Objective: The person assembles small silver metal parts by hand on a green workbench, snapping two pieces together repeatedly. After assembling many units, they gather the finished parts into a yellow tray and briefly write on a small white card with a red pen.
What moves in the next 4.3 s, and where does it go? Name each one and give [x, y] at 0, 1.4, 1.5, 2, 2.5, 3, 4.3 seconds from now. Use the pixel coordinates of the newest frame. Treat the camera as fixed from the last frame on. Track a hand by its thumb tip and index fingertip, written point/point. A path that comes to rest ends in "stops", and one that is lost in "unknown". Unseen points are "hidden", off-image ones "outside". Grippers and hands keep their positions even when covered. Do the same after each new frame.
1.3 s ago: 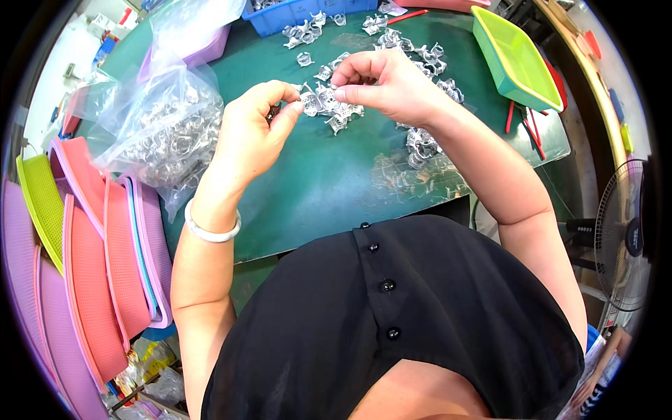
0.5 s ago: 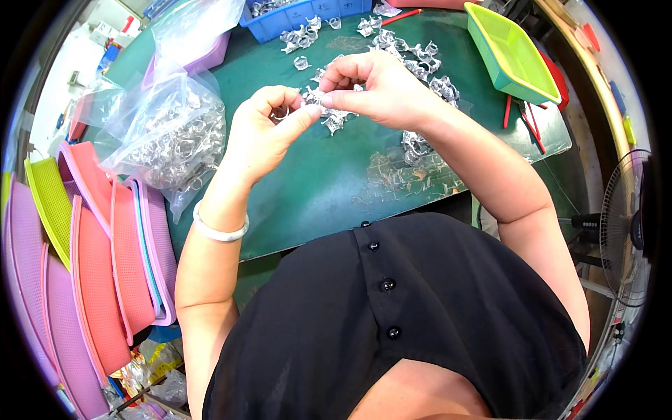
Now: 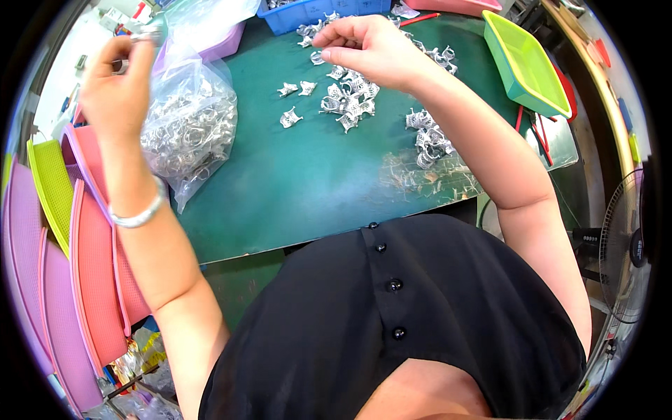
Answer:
silver metal ring part: [317, 58] [317, 58] [317, 58] [317, 58] [314, 62] [303, 79] hidden
handful of silver metal parts: hidden [304, 85] [307, 86] [311, 124] [298, 108] [284, 92] [300, 108]
left hand: [143, 40]/[136, 44] [316, 95]/[297, 66] [319, 97]/[300, 64] [300, 94]/[320, 102] [311, 64]/[305, 60] [298, 83]/[296, 73] [309, 81]/[314, 76]
right hand: [322, 57]/[313, 47] [344, 96]/[336, 89] [345, 96]/[339, 90] [337, 120]/[324, 110] [335, 78]/[332, 70] [346, 80]/[340, 74] [359, 57]/[357, 51]

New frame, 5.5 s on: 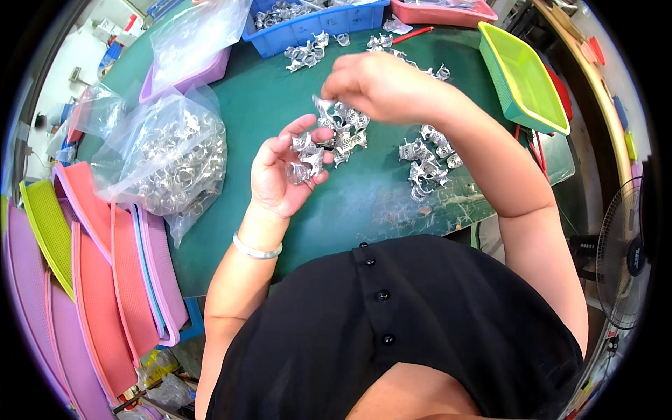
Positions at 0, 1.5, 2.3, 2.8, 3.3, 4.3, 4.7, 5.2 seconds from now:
handful of silver metal parts: [306, 160] [326, 184] [308, 187] hidden hidden hidden hidden hidden
handful of silver metal parts: hidden hidden hidden hidden [348, 133] [354, 141] [353, 149] [343, 171]
left hand: [281, 131]/[308, 124] [326, 165]/[337, 144] [278, 160]/[320, 144] [142, 131]/[132, 120] [337, 134]/[337, 114] [330, 134]/[342, 124] [329, 145]/[346, 134] [326, 150]/[348, 148]
right hand: [343, 97]/[330, 96] [357, 155]/[346, 143] [379, 96]/[362, 76] [370, 94]/[346, 77] [358, 142]/[333, 110] [372, 142]/[360, 132] [365, 165]/[358, 130] [363, 160]/[354, 130]

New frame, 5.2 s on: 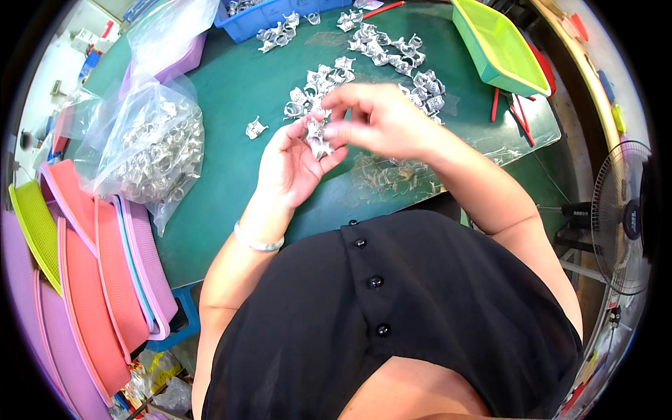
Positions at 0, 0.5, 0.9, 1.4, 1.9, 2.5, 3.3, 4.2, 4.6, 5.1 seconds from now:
silver metal ring part: hidden hidden hidden [346, 78] [329, 124] [323, 129] [306, 125] [291, 161] [287, 177] [291, 178]
silver metal ring part: hidden hidden hidden hidden hidden hidden [336, 128] [341, 169] stops
silver metal ring part: hidden hidden hidden hidden [346, 78] [346, 78] [346, 78] [346, 78] [349, 119] [355, 192]
handful of silver metal parts: [318, 139] [313, 151] [318, 153] [317, 153] [315, 159] [313, 160] [303, 154] [280, 189] [263, 199] [253, 214]
left hand: [299, 120]/[321, 116] [305, 122]/[316, 134] [315, 125]/[326, 132] [314, 122]/[331, 127] [306, 117]/[329, 134] [304, 121]/[328, 137] [286, 119]/[315, 129] [277, 156]/[298, 170] [280, 165]/[286, 187] [269, 179]/[273, 201]
right hand: [336, 124]/[325, 96] [354, 81]/[347, 66] [350, 88]/[343, 69] [358, 95]/[350, 74] [341, 142]/[325, 125] [336, 131]/[316, 126] [343, 127]/[323, 114] [348, 86]/[341, 69] [362, 130]/[350, 113] [368, 193]/[350, 179]

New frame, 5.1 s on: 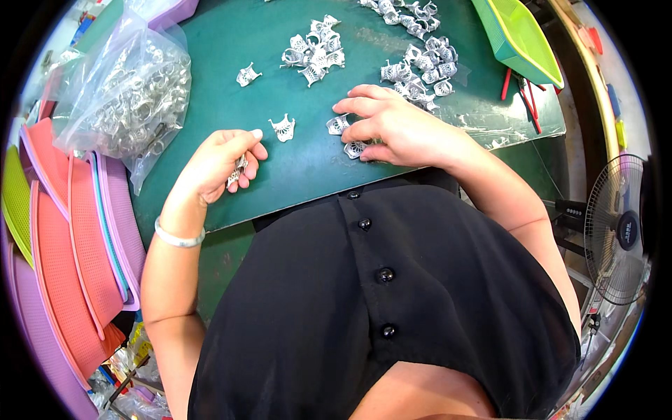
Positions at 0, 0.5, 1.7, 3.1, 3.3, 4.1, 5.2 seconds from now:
silver metal ring part: [247, 76] [247, 76] [247, 76] [247, 76] [247, 76] [254, 65] [259, 68]
silver metal ring part: [282, 128] [282, 128] [282, 128] outside hidden hidden hidden
handful of silver metal parts: [237, 170] [272, 188] [53, 121] hidden hidden hidden hidden
left hand: [259, 131]/[260, 156] [277, 144]/[297, 167] [37, 91]/[54, 79] [218, 58]/[220, 51] [227, 70]/[227, 48] [254, 70]/[260, 60] [248, 70]/[271, 54]
right hand: [367, 154]/[349, 137] [363, 155]/[343, 137] [340, 146]/[323, 120] outside outside [274, 78]/[266, 63] [286, 71]/[279, 65]

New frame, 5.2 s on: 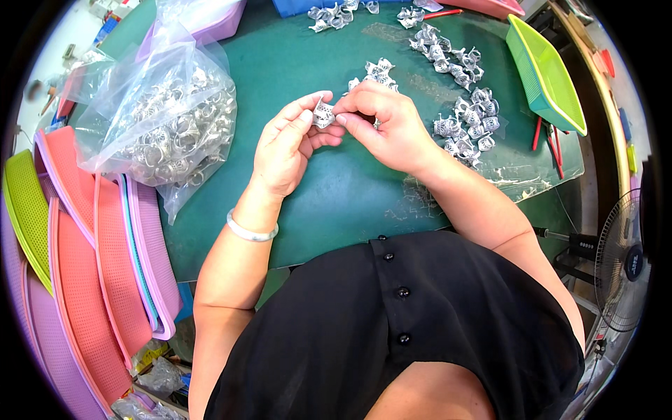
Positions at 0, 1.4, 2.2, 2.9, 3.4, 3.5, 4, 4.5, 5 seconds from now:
left hand: [305, 112]/[327, 95] [320, 117]/[325, 97] [318, 118]/[329, 102] [317, 117]/[331, 108] [317, 122]/[332, 112] [316, 123]/[331, 112] [317, 121]/[330, 112] [315, 118]/[326, 116] [315, 120]/[327, 118]
right hand: [345, 118]/[339, 112] [343, 119]/[341, 110] [335, 124]/[338, 99] [336, 129]/[336, 109] [335, 135]/[336, 112] stops

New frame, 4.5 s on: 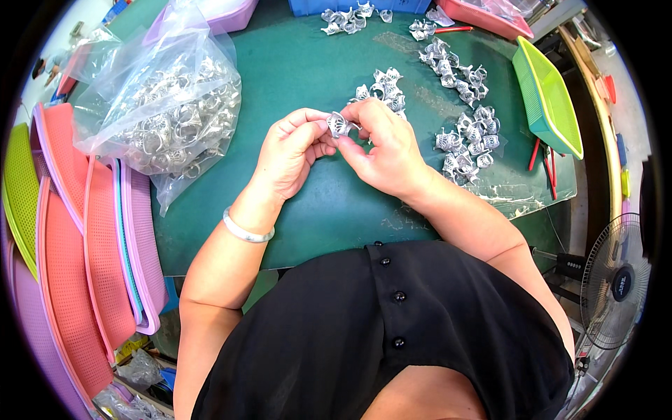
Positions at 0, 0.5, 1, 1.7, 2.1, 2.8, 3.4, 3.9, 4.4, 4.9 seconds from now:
silver metal ring part: [337, 125] [338, 126] [340, 118] [336, 119] [335, 118] [337, 116] [339, 117] [351, 156] [361, 177] [361, 177]
left hand: [321, 121]/[332, 119] [321, 122]/[333, 121] [319, 124]/[331, 124] [316, 121]/[327, 126] [319, 121]/[328, 126] [324, 125]/[323, 133] [324, 126]/[323, 131] [321, 150]/[316, 151] [340, 137]/[339, 105] [326, 140]/[327, 136]
right hand: [343, 139]/[346, 119] [344, 140]/[345, 121] [347, 135]/[340, 106] [345, 127]/[341, 97] [343, 124]/[334, 109] [347, 122]/[331, 106] [346, 124]/[334, 108] [398, 85]/[389, 71] [391, 142]/[370, 116] [376, 105]/[354, 96]

